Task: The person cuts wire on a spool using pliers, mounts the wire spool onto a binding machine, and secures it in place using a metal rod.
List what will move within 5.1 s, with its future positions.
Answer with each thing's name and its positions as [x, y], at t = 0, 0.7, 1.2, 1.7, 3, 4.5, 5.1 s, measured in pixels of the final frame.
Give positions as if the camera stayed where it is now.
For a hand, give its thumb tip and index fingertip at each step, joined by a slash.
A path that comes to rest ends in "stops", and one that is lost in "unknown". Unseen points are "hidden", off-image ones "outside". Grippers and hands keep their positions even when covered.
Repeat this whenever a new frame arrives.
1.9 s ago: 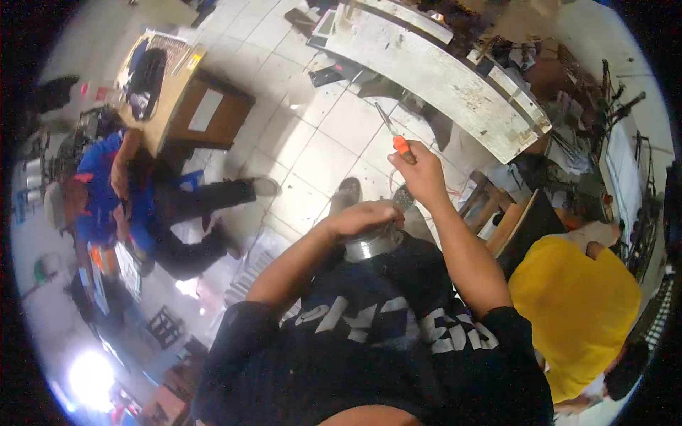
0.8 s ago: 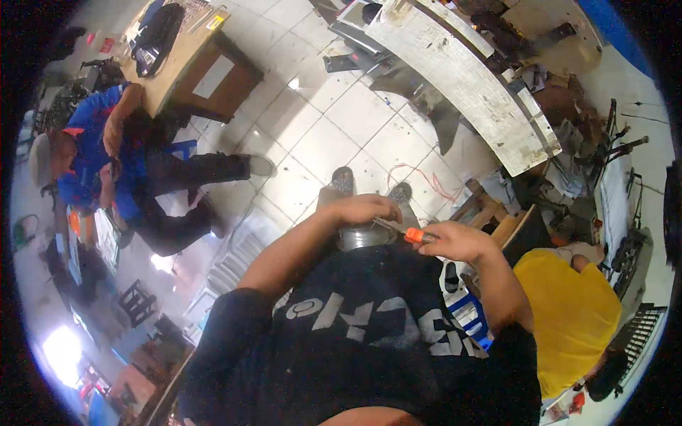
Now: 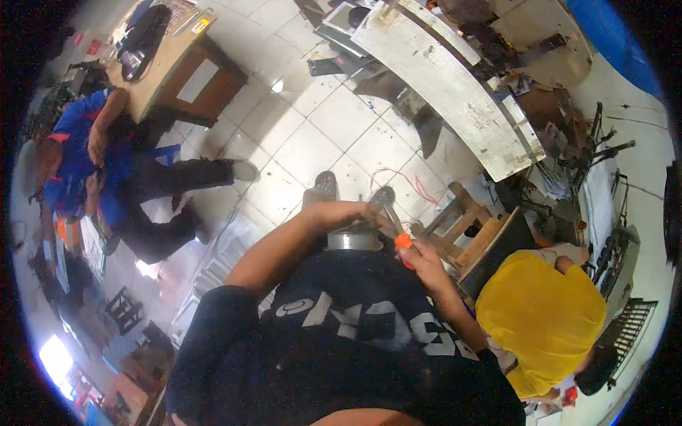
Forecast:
orange-handled pliers: [403, 241] [396, 237] [391, 232] [395, 231] [517, 206] [257, 23] [191, 37]
black spool of silver wire: [354, 239] [356, 249] [354, 250] [357, 246] [385, 223] [281, 128] [247, 97]
left hand: [373, 216]/[383, 227] [377, 236]/[378, 248] [380, 237]/[380, 248] [382, 232]/[382, 245] [407, 207]/[407, 218] [284, 98]/[301, 107] [240, 82]/[257, 84]
right hand: [400, 252]/[396, 248] [397, 248]/[393, 247] [389, 249]/[388, 242] [388, 248]/[385, 237] [501, 207]/[506, 204] [268, 33]/[272, 23] [206, 43]/[195, 37]

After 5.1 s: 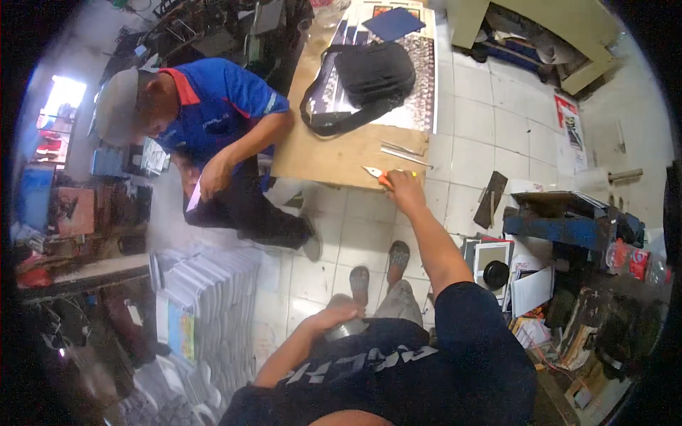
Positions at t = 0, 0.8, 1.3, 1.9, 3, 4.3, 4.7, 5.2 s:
black spool of silver wire: [345, 327] [337, 328] [337, 340] [368, 372] outside outside outside hidden
left hand: [354, 312]/[363, 316] [358, 328]/[371, 328] [358, 331]/[367, 321] [381, 363]/[382, 358] outside outside outside unknown
right hand: [388, 195]/[388, 175] [349, 332]/[365, 310] [343, 349]/[363, 337] [374, 397]/[394, 386] outside outside unknown

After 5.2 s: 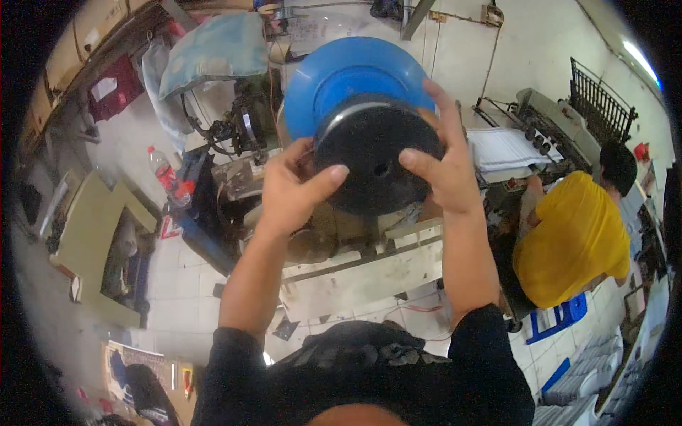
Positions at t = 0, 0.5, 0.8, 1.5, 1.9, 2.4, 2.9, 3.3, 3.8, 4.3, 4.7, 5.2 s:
black spool of silver wire: [376, 155] [382, 159] [365, 148] [366, 120] [366, 120] stops
left hand: [343, 166]/[335, 140] [350, 168]/[333, 143] [336, 157]/[325, 139] [323, 138]/[298, 126] [304, 148]/[301, 150] [290, 167]/[292, 164] [258, 185]/[241, 162] [217, 184]/[208, 169] [228, 193]/[229, 182] [227, 192]/[227, 178] stops
right hand: [405, 156]/[431, 80] [411, 159]/[427, 91] [390, 152]/[403, 90] [377, 127]/[420, 81] [388, 129]/[429, 82] [398, 124]/[417, 86] [281, 172]/[249, 156] [267, 157]/[265, 149] [259, 153]/[259, 150] [267, 159]/[268, 160] [263, 157]/[268, 163] [258, 157]/[265, 164]

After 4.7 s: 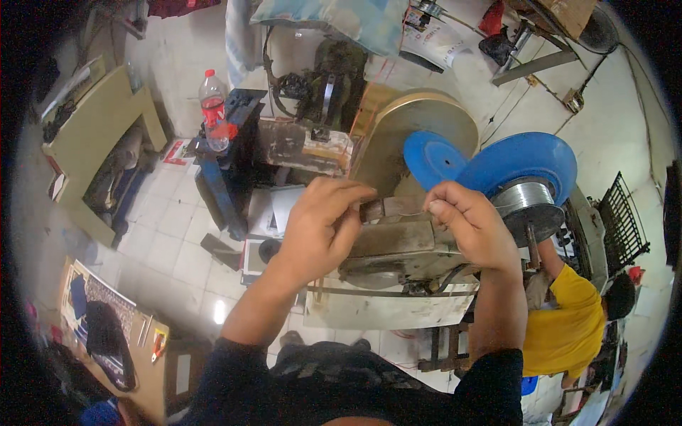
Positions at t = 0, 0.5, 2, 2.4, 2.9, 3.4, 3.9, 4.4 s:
blue plastic disc with white label: [437, 162] [437, 162] [437, 162] [438, 160] [394, 53] hidden [590, 363] [556, 329]
left hand: [348, 207]/[368, 189] [348, 208]/[364, 193] [352, 176]/[345, 176] [421, 156]/[424, 164] [376, 75]/[382, 71] [548, 64]/[556, 1] [446, 192]/[457, 181] [446, 182]/[452, 174]
right hand: [435, 204]/[431, 210] [424, 198]/[421, 205] [432, 326]/[438, 317] [429, 368]/[437, 360] [479, 354]/[480, 349] unknown

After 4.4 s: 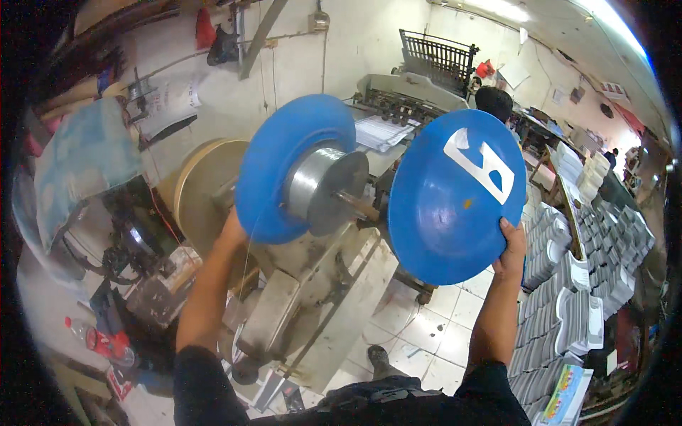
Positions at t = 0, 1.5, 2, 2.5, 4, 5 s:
blue plastic disc with white label: [458, 198] [339, 215] [338, 216] [336, 210] [311, 190] [311, 190]
small metal locking collar: hidden hidden [355, 325] [349, 253] [386, 247] [363, 215]
left hand: [260, 211]/[259, 198] [157, 423]/[133, 410] [362, 337]/[352, 327] [358, 256]/[341, 240] [377, 278]/[364, 255] [368, 228]/[354, 211]
right hand: [504, 220]/[500, 202] [386, 194]/[375, 179] [386, 186]/[374, 173] [386, 181]/[378, 172] [377, 262]/[386, 230] [373, 219]/[364, 201]

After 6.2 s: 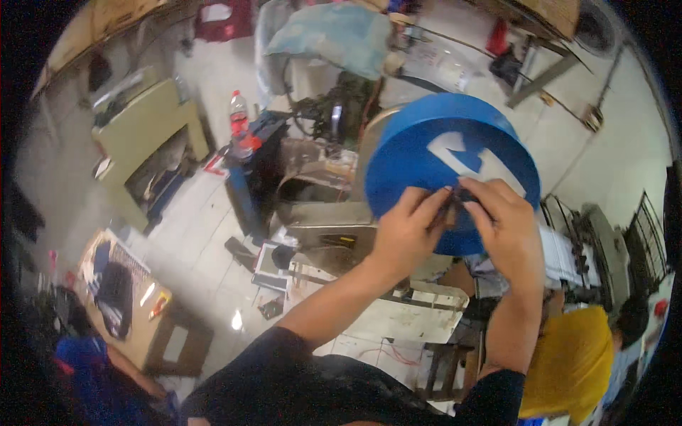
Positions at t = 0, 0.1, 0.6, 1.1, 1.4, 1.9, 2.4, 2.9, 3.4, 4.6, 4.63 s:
thin metal rod (hex key): [144, 295] [144, 295] [144, 295] [144, 295] [144, 295] [168, 303] [212, 314] [309, 325] [525, 178] [505, 164] [504, 163]
left hand: [442, 215]/[448, 189] [436, 214]/[440, 190] [459, 216]/[458, 197] [297, 325]/[295, 315] [156, 302]/[151, 299] [156, 308]/[155, 309] [146, 280]/[149, 281] [297, 327]/[303, 318] [463, 210]/[452, 187] [456, 205]/[450, 195] [457, 205]/[450, 195]
right hand: [473, 207]/[468, 183] [471, 198]/[459, 177] [491, 198]/[471, 182] [367, 260]/[378, 240] [298, 326]/[311, 325] [316, 337]/[330, 340] [310, 350]/[324, 349] [303, 335]/[315, 318] [555, 167]/[542, 168] [528, 141]/[520, 158] [527, 140]/[520, 157]

